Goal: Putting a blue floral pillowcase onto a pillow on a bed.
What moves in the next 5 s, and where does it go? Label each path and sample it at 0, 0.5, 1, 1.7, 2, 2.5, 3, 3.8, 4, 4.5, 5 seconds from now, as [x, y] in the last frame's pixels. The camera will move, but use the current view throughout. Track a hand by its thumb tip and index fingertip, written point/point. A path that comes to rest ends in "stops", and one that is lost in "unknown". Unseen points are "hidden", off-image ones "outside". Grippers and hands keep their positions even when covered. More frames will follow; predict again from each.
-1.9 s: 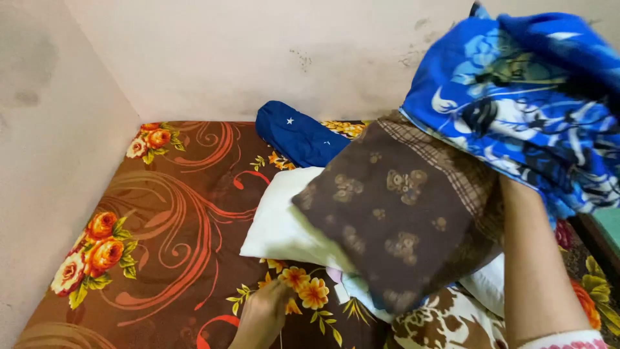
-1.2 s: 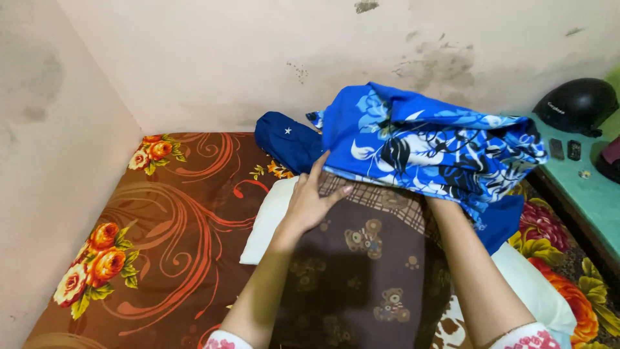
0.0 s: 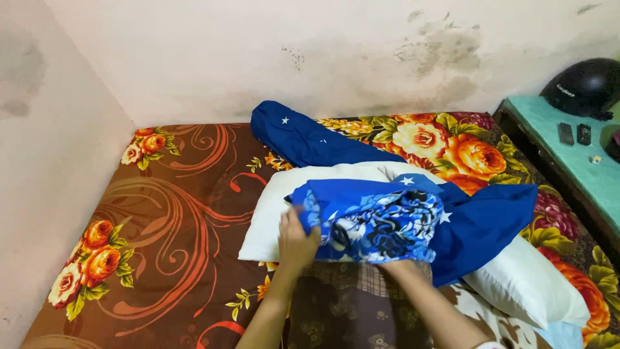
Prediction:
blue floral pillowcase: [368, 221] [349, 241] [314, 246] [327, 256] [337, 259] [336, 259] [350, 255] [389, 221] [397, 222] [397, 219] [381, 223]
brown teddy bear print pillow: [354, 301] [353, 313] [364, 314] [347, 328] [343, 329] [338, 329] [341, 329] [387, 312] [403, 314] [419, 312] [404, 318]
left hand: [323, 230]/[304, 210] [359, 205]/[357, 202] [394, 188]/[395, 174] [356, 237]/[337, 220] [359, 240]/[338, 221] [328, 242]/[313, 224] [289, 253]/[292, 257] [370, 271]/[371, 256] [386, 267]/[387, 258] [408, 272]/[420, 256] [416, 292]/[421, 286]
right hand: [410, 313]/[416, 299] outside/[397, 342] unknown

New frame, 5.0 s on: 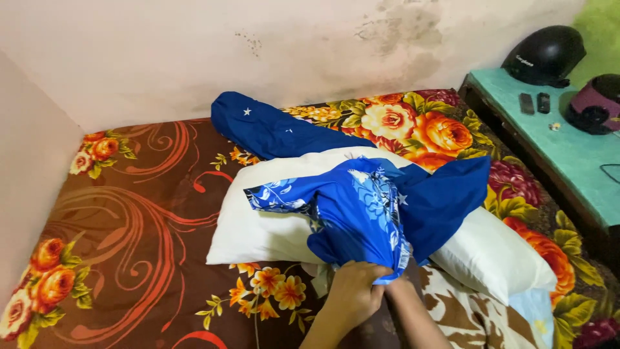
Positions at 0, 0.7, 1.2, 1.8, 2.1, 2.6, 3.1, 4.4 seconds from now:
blue floral pillowcase: [351, 213] [330, 236] [307, 240] [301, 237] [300, 241] [296, 246] [300, 245] [263, 242]
brown teddy bear print pillow: [378, 305] [375, 308] [341, 310] [322, 321] [323, 324] [323, 327] [327, 327] [285, 332]
left hand: [383, 282]/[387, 276] [359, 311]/[363, 300] [318, 267]/[313, 267] [316, 278]/[317, 243] [307, 287]/[322, 253] [302, 294]/[317, 258] [295, 294]/[318, 255] [309, 263]/[309, 259]
right hand: [351, 283]/[354, 270] [326, 334]/[327, 314] [292, 314]/[296, 301] [309, 306]/[306, 300] [352, 222]/[354, 215] [352, 238]/[352, 234] [396, 297]/[394, 298] [292, 312]/[298, 279]

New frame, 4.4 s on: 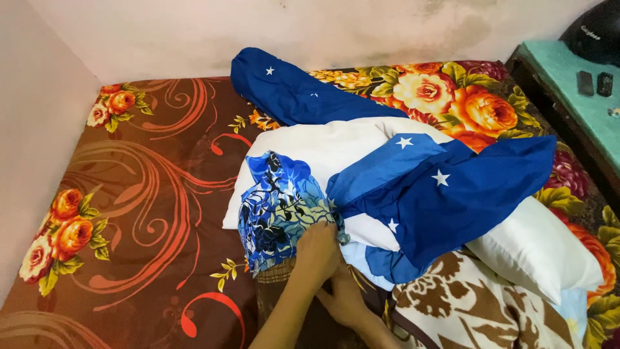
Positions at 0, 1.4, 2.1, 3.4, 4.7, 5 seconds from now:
blue floral pillowcase: [286, 213] [274, 221] [292, 209] [370, 183] [358, 199] [356, 195]
brown teddy bear print pillow: [305, 305] [271, 305] [314, 295] [363, 273] [362, 289] [362, 284]
left hand: [333, 239]/[333, 235] [322, 287]/[316, 285] [298, 259]/[294, 246] [361, 243]/[361, 235] [362, 269]/[338, 233] [365, 263]/[339, 217]
right hand: [312, 286]/[320, 254] [290, 258]/[295, 241] [327, 219]/[327, 203] [420, 274]/[430, 261] [412, 214]/[420, 218] [418, 246]/[420, 251]

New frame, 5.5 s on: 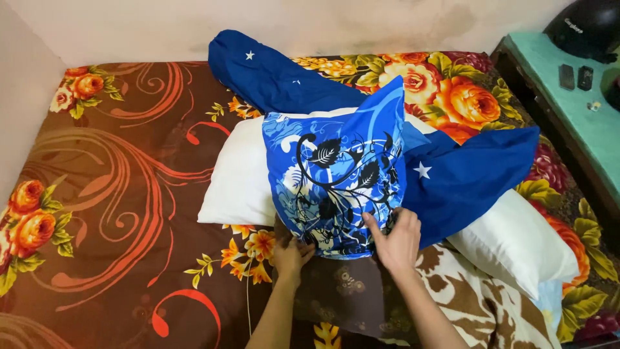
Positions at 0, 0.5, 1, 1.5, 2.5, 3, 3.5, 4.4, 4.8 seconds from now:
blue floral pillowcase: [337, 176] [360, 175] [390, 179] [407, 168] [504, 150] [497, 158] [466, 175] [389, 180] [368, 190]
brown teddy bear print pillow: [344, 276] [355, 272] [356, 274] [376, 273] [464, 285] [460, 300] [446, 314] [375, 274] [363, 278]
left hand: [295, 237]/[291, 232] [302, 230]/[301, 232] [300, 203]/[300, 198] [345, 219]/[338, 192] [507, 313]/[475, 254] [485, 250]/[485, 237] [462, 239]/[461, 225] [350, 253]/[346, 236] [326, 227]/[317, 225]
right hand: [371, 216]/[395, 213] [409, 211]/[417, 219] [444, 223]/[447, 241] [455, 215]/[458, 225] [491, 227]/[490, 216] [469, 235]/[478, 244] [449, 257]/[459, 265] [390, 239]/[408, 199] [415, 192]/[435, 178]

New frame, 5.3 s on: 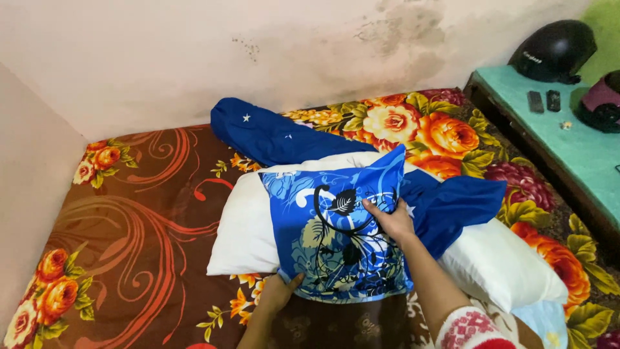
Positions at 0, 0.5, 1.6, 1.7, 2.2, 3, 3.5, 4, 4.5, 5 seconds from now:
blue floral pillowcase: [337, 231] [339, 230] [334, 259] [334, 262] [324, 265] [314, 243] [315, 232] [317, 194] [291, 198] [296, 291]
brown teddy bear print pillow: [339, 318] [338, 322] outside outside outside [328, 335] [325, 329] [331, 279] [339, 244] [289, 205]
left hand: [302, 274]/[293, 271] [297, 274]/[285, 271] [276, 225]/[275, 227] [274, 225]/[268, 226] [259, 252]/[261, 243] [277, 305]/[261, 304] [273, 297]/[255, 285] [237, 251]/[250, 245] [224, 239]/[237, 234] [213, 235]/[223, 235]
right hand: [366, 202]/[398, 199] [374, 213]/[380, 214] [376, 219]/[382, 215] [378, 214]/[381, 215] [382, 223]/[382, 226] [367, 284]/[385, 280] [375, 277]/[390, 279] [413, 222]/[402, 227] [399, 212]/[388, 210] [372, 198]/[366, 201]

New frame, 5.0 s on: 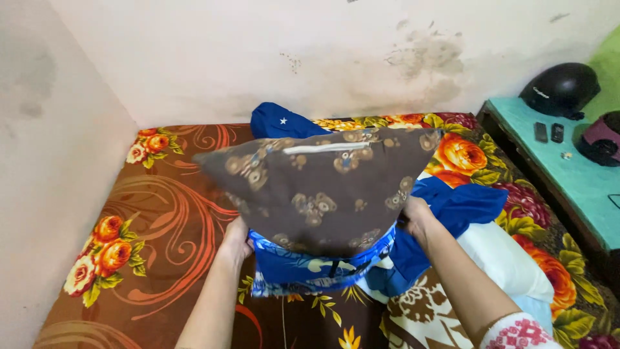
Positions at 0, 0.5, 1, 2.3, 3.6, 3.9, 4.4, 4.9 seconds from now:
blue floral pillowcase: [320, 269] [311, 281] [318, 281] [301, 289] [318, 295] [315, 292] [308, 282] [312, 277]
brown teddy bear print pillow: [320, 194] [316, 202] [321, 224] [331, 244] [356, 248] [361, 249] [360, 241] [358, 237]
left hand: [251, 214]/[259, 215] [248, 227]/[249, 211] [252, 235]/[259, 225] [257, 253]/[257, 250] [298, 255]/[296, 247] [299, 248]/[299, 248] [298, 240]/[303, 229] [293, 235]/[292, 230]
right hand: [393, 195]/[387, 197] [383, 210]/[384, 219] [388, 221]/[386, 228] [301, 250]/[287, 243] [325, 265]/[315, 256] [335, 266]/[313, 246] [345, 267]/[348, 260] [337, 280]/[340, 260]

